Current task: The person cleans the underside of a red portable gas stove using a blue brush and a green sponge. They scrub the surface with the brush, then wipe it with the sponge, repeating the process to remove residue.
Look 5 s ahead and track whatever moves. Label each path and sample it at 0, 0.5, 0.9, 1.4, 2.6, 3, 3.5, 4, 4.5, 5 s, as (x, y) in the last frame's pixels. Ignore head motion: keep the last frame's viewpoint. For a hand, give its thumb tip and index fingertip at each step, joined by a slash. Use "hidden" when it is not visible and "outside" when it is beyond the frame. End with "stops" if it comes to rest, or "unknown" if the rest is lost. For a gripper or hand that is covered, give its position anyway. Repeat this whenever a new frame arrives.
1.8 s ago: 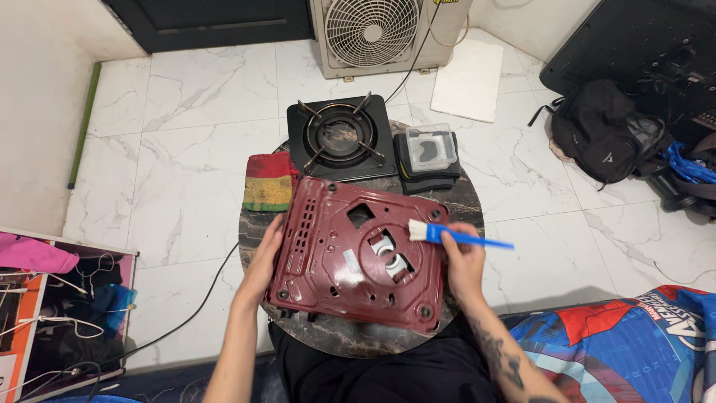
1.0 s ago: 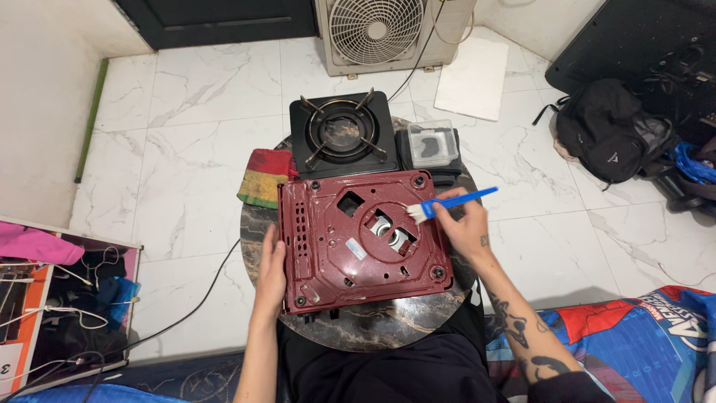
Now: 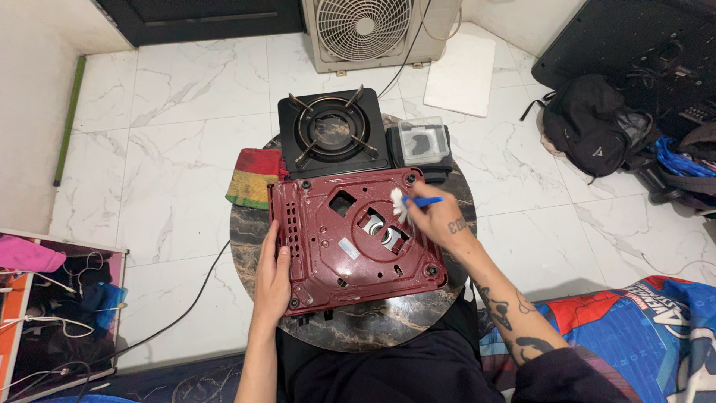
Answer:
blue brush with white bristles: (418, 203) (411, 202) (414, 211) (389, 177) (366, 270) (366, 304) (400, 302) (432, 272) (438, 244) (449, 241)
right hand: (409, 202)/(420, 204) (404, 204)/(413, 201) (407, 208)/(414, 208) (378, 177)/(381, 179) (359, 273)/(364, 271) (355, 306)/(360, 300) (391, 304)/(392, 295) (423, 269)/(427, 266) (429, 246)/(432, 248) (443, 247)/(444, 244)

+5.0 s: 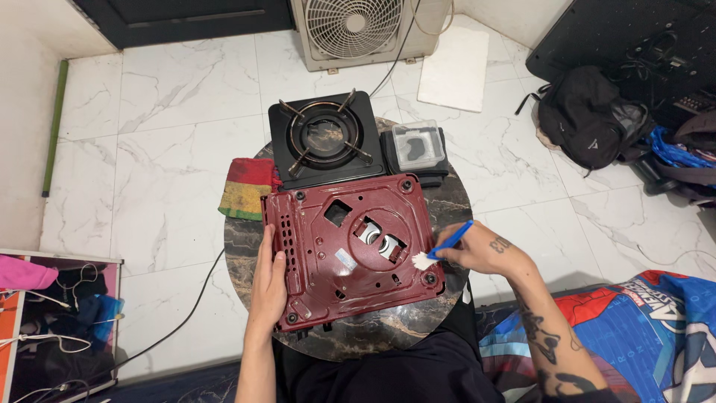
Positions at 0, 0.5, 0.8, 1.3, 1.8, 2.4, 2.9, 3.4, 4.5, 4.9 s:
blue brush with white bristles: (444, 244) (440, 221) (437, 209) (418, 222) (415, 215) (391, 188) (358, 184) (316, 207) (295, 198) (297, 278)
left hand: (278, 253)/(269, 226) (277, 253)/(267, 225) (278, 253)/(268, 226) (279, 251)/(268, 225) (281, 252)/(268, 225) (280, 253)/(267, 225) (280, 254)/(266, 226) (277, 254)/(262, 228) (256, 257)/(251, 229) (246, 257)/(249, 229)
right hand: (439, 251)/(439, 247) (433, 225)/(433, 225) (430, 214)/(429, 213) (420, 225)/(419, 226) (412, 217)/(413, 216) (381, 190)/(384, 191) (346, 186)/(350, 185) (311, 213)/(315, 211) (285, 208)/(280, 202) (295, 290)/(297, 289)

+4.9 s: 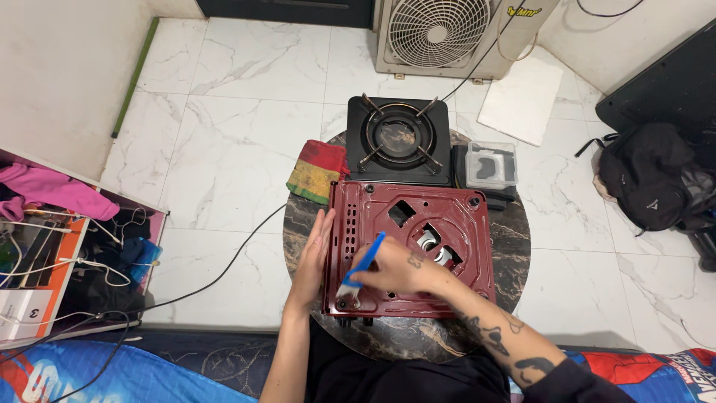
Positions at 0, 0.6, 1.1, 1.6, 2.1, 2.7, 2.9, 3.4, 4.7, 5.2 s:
blue brush with white bristles: (361, 266) (359, 226) (394, 222) (413, 290) (433, 215) (440, 282) (463, 226) (429, 278) (424, 185) (397, 254)
right hand: (358, 277)/(359, 277) (360, 228)/(348, 215) (386, 226)/(383, 225) (412, 293)/(405, 286) (430, 215)/(426, 209) (430, 287)/(432, 286) (456, 230)/(454, 229) (422, 282)/(423, 281) (415, 183)/(417, 182) (385, 266)/(385, 265)

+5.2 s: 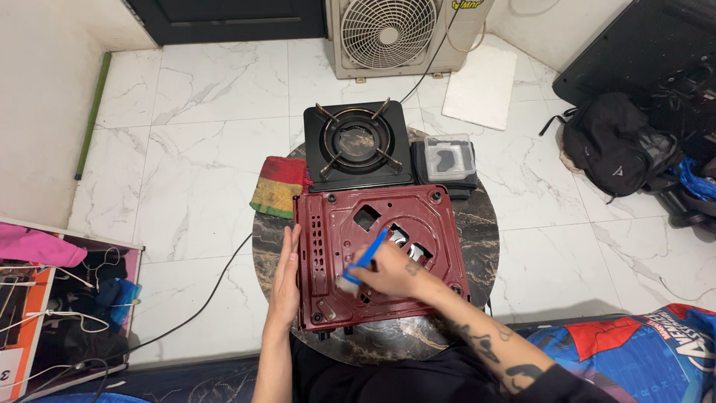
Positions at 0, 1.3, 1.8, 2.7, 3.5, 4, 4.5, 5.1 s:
blue brush with white bristles: (364, 260) (435, 218) (449, 224) (449, 251) (451, 287) (441, 296) (384, 317) (369, 256)
right hand: (353, 273)/(354, 272) (441, 224)/(435, 218) (451, 231)/(449, 224) (448, 256)/(446, 252) (448, 295)/(449, 288) (436, 303)/(438, 297) (381, 321)/(380, 313) (363, 260)/(366, 257)

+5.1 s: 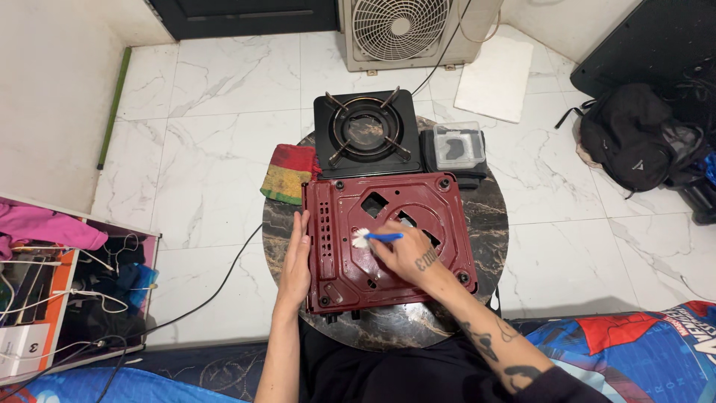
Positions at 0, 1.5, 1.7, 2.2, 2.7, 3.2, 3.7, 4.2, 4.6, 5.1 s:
blue brush with white bristles: (378, 237) (349, 199) (335, 222) (341, 242) (350, 266) (502, 125) (483, 127) (475, 136) stops
red, yellow and green sponge cloth: (289, 174) (289, 174) (289, 174) (289, 174) (289, 174) (289, 174) (289, 174) (289, 174) (292, 173) (251, 158)
left hand: (305, 234)/(297, 210) (300, 234)/(294, 210) (300, 235)/(296, 211) (299, 236)/(296, 210) (301, 237)/(297, 211) (303, 235)/(299, 210) (304, 234)/(298, 209) (272, 193)/(266, 179) (284, 178)/(269, 173) (243, 165)/(222, 156)
right hand: (372, 241)/(375, 239) (339, 203)/(336, 196) (331, 225)/(323, 217) (338, 249)/(337, 249) (346, 270)/(342, 264) (483, 133)/(487, 131) (483, 133)/(490, 131) (495, 131)/(501, 139) (513, 153)/(520, 152) (457, 165)/(456, 151)

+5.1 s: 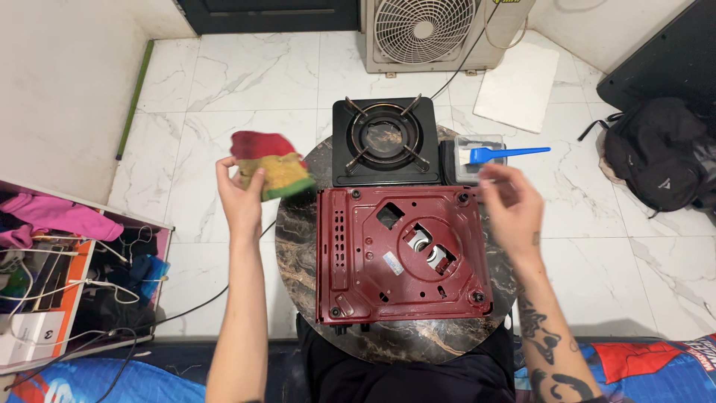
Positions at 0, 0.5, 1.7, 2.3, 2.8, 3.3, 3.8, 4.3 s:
red, yellow and green sponge cloth: (270, 165) (359, 226) (338, 221) (333, 264) (342, 233) (335, 220) (335, 211) (336, 228)
left hand: (262, 170)/(242, 161) (338, 228)/(324, 199) (319, 253)/(319, 232) (296, 252)/(286, 226) (360, 251)/(358, 219) (347, 239)/(341, 209) (345, 220)/(335, 194) (350, 247)/(336, 213)
right hand: (484, 183)/(483, 168) (369, 221)/(363, 208) (329, 235)/(312, 211) (352, 254)/(336, 228) (377, 269)/(381, 234) stops

